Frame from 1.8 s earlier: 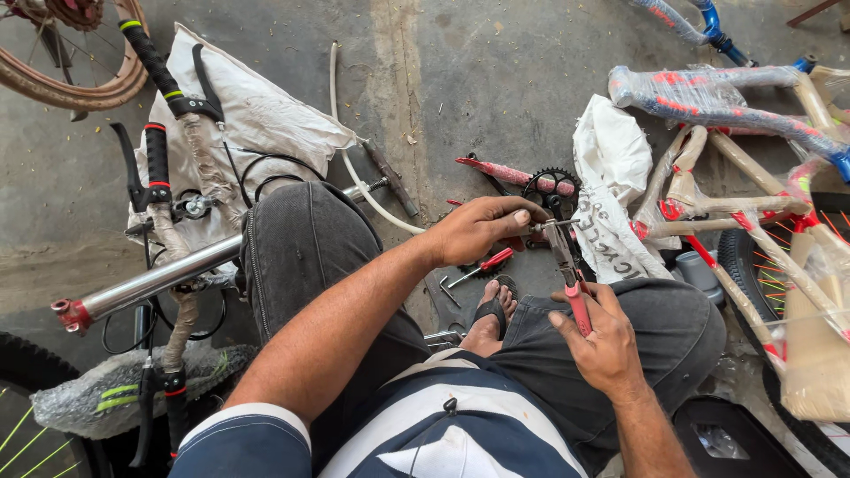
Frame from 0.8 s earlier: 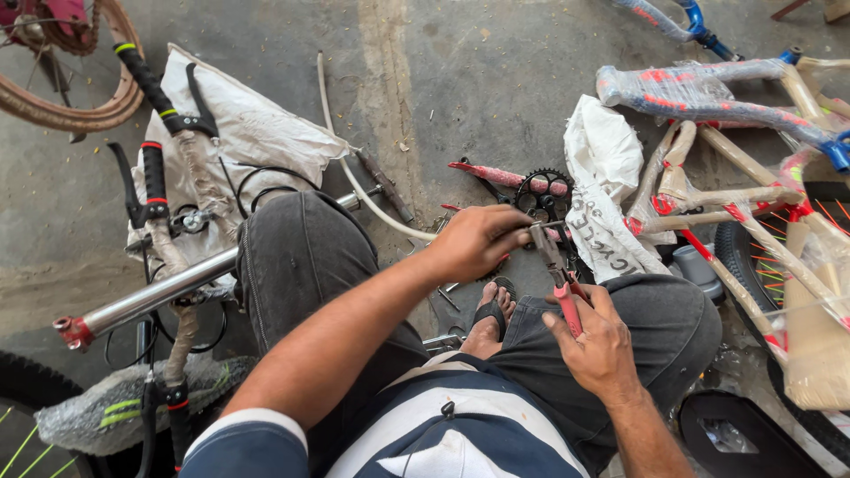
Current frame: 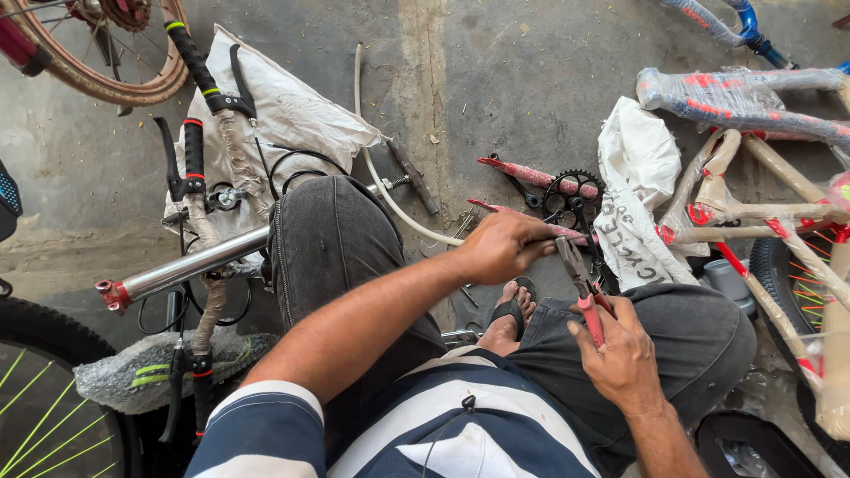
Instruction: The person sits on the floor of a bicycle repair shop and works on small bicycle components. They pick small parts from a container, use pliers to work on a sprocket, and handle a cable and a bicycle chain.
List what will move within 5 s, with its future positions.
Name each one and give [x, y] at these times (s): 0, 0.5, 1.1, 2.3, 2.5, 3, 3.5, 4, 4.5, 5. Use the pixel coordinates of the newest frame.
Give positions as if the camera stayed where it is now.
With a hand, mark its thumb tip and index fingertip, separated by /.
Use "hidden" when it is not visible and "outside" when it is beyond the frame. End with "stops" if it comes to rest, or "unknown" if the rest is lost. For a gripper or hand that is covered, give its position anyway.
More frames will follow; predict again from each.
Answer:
red-handled pliers: [583, 291] [586, 285] [591, 274] [578, 275] [586, 272] [596, 275] [594, 276] [596, 276] [588, 284] [583, 287]
thin metal pin: [570, 238] [570, 227] [587, 216] [576, 214] [580, 213] [594, 215] [591, 215] [594, 213] [574, 225] [577, 225]
left hand: [553, 252]/[557, 240] [551, 243]/[558, 231] [559, 236]/[565, 213] [550, 223]/[552, 213] [555, 225]/[557, 208] [556, 233]/[563, 217] [558, 232]/[563, 214] [557, 232]/[564, 214] [552, 239]/[564, 225] [552, 242]/[557, 222]
right hand: [573, 324]/[577, 307] [578, 321]/[591, 295] [574, 315]/[582, 292] [561, 312]/[567, 294] [569, 310]/[576, 289] [577, 314]/[583, 291] [574, 311]/[585, 287] [577, 310]/[586, 287] [576, 317]/[584, 293] [568, 320]/[575, 301]

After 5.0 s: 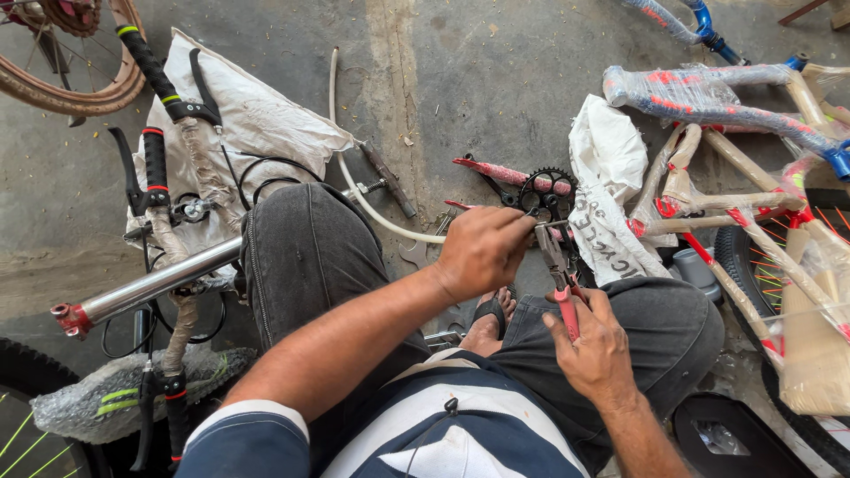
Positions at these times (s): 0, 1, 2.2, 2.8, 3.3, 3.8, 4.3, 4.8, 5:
left hand: [529, 241]/[533, 221] [537, 247]/[542, 223] [543, 244]/[544, 220] [527, 233]/[530, 231] [529, 237]/[529, 223] [527, 230]/[527, 224] [522, 226]/[524, 227] stops
right hand: [548, 316]/[554, 297] [552, 318]/[559, 296] [555, 318]/[561, 294] [539, 319]/[543, 299] [550, 305]/[553, 282] [546, 306]/[550, 284] stops

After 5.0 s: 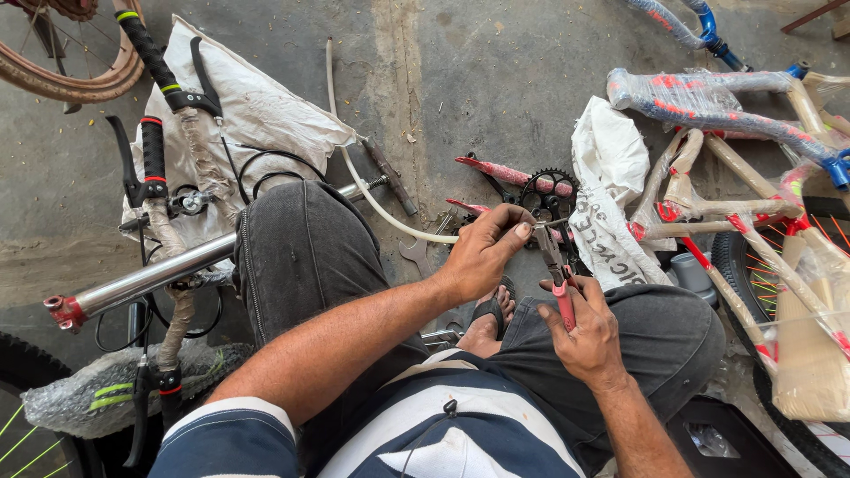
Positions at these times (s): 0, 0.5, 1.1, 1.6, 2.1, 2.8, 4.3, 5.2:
red-handled pliers: [556, 279] [554, 277] [547, 279] [543, 278] [540, 275] [544, 271] [534, 270] [535, 266]
thin metal pin: [550, 223] [549, 223] [537, 224] [534, 223] [532, 220] [539, 214] [526, 215] [526, 212]
left hand: [526, 226]/[529, 222] [523, 226]/[524, 220] [517, 215]/[514, 228] [513, 212]/[510, 223] [513, 212]/[509, 225] [519, 221]/[522, 218] [509, 208]/[506, 222] [509, 209]/[508, 216]
right hand: [542, 307]/[546, 284] [540, 307]/[544, 284] [535, 307]/[540, 285] [529, 306]/[536, 283] [527, 305]/[532, 280] [529, 304]/[535, 280] [522, 302]/[528, 278] [523, 298]/[528, 275]

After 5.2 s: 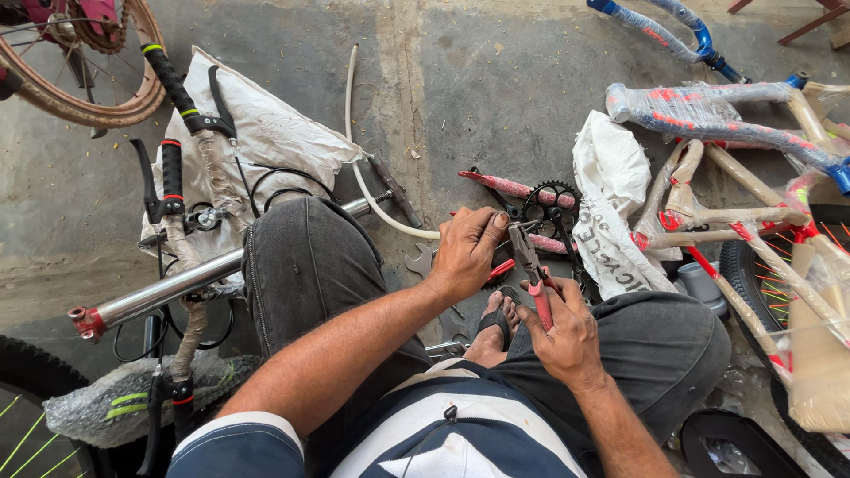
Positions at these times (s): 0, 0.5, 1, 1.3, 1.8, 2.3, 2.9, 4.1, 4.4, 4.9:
red-handled pliers: [534, 276] [539, 277] [543, 281] [547, 279] [558, 296] [558, 300] [576, 303] [574, 301] [579, 305] [698, 436]
white hose with metal end fitting: [369, 200] [374, 198] [383, 192] [389, 184] [391, 187] [396, 187] [392, 194] [379, 199] [383, 205] [464, 193]
thin metal pin: [523, 223] [532, 221] [538, 227] [543, 226] [557, 237] [555, 244] [580, 245] [576, 241] [583, 245] [572, 357]
left hand: [506, 221]/[506, 227] [507, 229]/[509, 223] [515, 238]/[515, 227] [514, 248]/[518, 223] [519, 263]/[524, 237] [522, 267]/[524, 250] [528, 253]/[533, 245] [527, 244]/[539, 238] [531, 252]/[540, 242] [494, 256]/[503, 248]
right hand: [522, 308]/[527, 285] [524, 307]/[531, 283] [528, 311]/[534, 286] [529, 314]/[536, 289] [535, 334]/[538, 308] [535, 335]/[541, 309] [549, 340]/[554, 313] [546, 337]/[550, 310] [553, 344]/[558, 316] [661, 453]/[669, 438]

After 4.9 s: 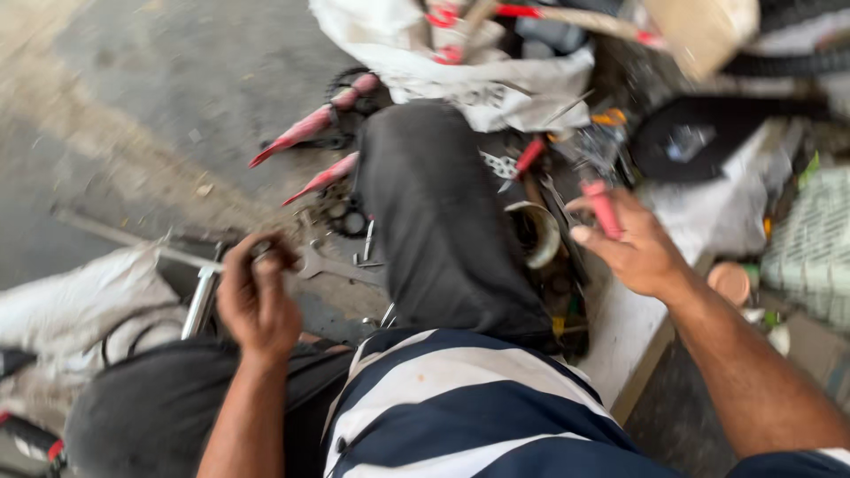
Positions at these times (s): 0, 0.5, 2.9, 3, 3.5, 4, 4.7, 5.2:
red-handled pliers: [595, 194] [548, 281] hidden hidden hidden hidden hidden hidden
white hose with metal end fitting: [159, 250] [211, 231] [139, 284] [111, 289] outside [6, 329] [127, 313] [127, 316]
thin metal pin: [464, 223] [532, 254] hidden hidden hidden hidden hidden hidden
dark oil bottle with green cap: hidden [767, 325] hidden [623, 94] [420, 136] [474, 181] [332, 180] [330, 183]
left hand: [268, 256]/[274, 237] [264, 257]/[268, 239] [285, 204]/[289, 184] [276, 210]/[273, 187] [240, 342]/[255, 332] [223, 218]/[241, 185] [280, 206]/[284, 184] [278, 210]/[286, 187]
right hand: [578, 239]/[578, 217] [542, 304]/[545, 310] [647, 103]/[689, 41] [592, 107]/[621, 38] [418, 167]/[405, 97] [484, 224]/[445, 143] [377, 201]/[310, 134] [377, 203]/[303, 141]

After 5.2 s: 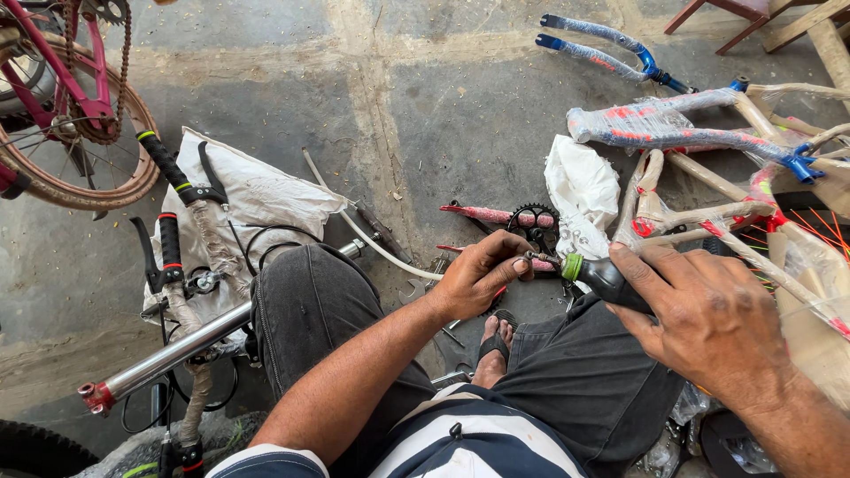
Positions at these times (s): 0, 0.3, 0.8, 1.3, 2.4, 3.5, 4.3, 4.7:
white hose with metal end fitting: [371, 243] [370, 243] [373, 245] [383, 238] [473, 254] [479, 250] [472, 258] [471, 260]
dark oil bottle with green cap: [607, 280] [607, 280] [605, 282] [769, 339] [670, 471] [671, 452] stops
left hand: [525, 264]/[531, 254] [524, 263]/[530, 254] [526, 266]/[531, 257] [507, 264]/[510, 248] [463, 261]/[457, 260] [465, 268]/[464, 265] [462, 283]/[465, 279] [459, 281]/[461, 278]
right hand: [617, 313]/[616, 248] [616, 313]/[616, 250] [614, 314]/[617, 253] [722, 352]/[771, 314] [660, 453]/[700, 460] [645, 457]/[687, 470] [585, 412]/[583, 411] [607, 424]/[603, 419]

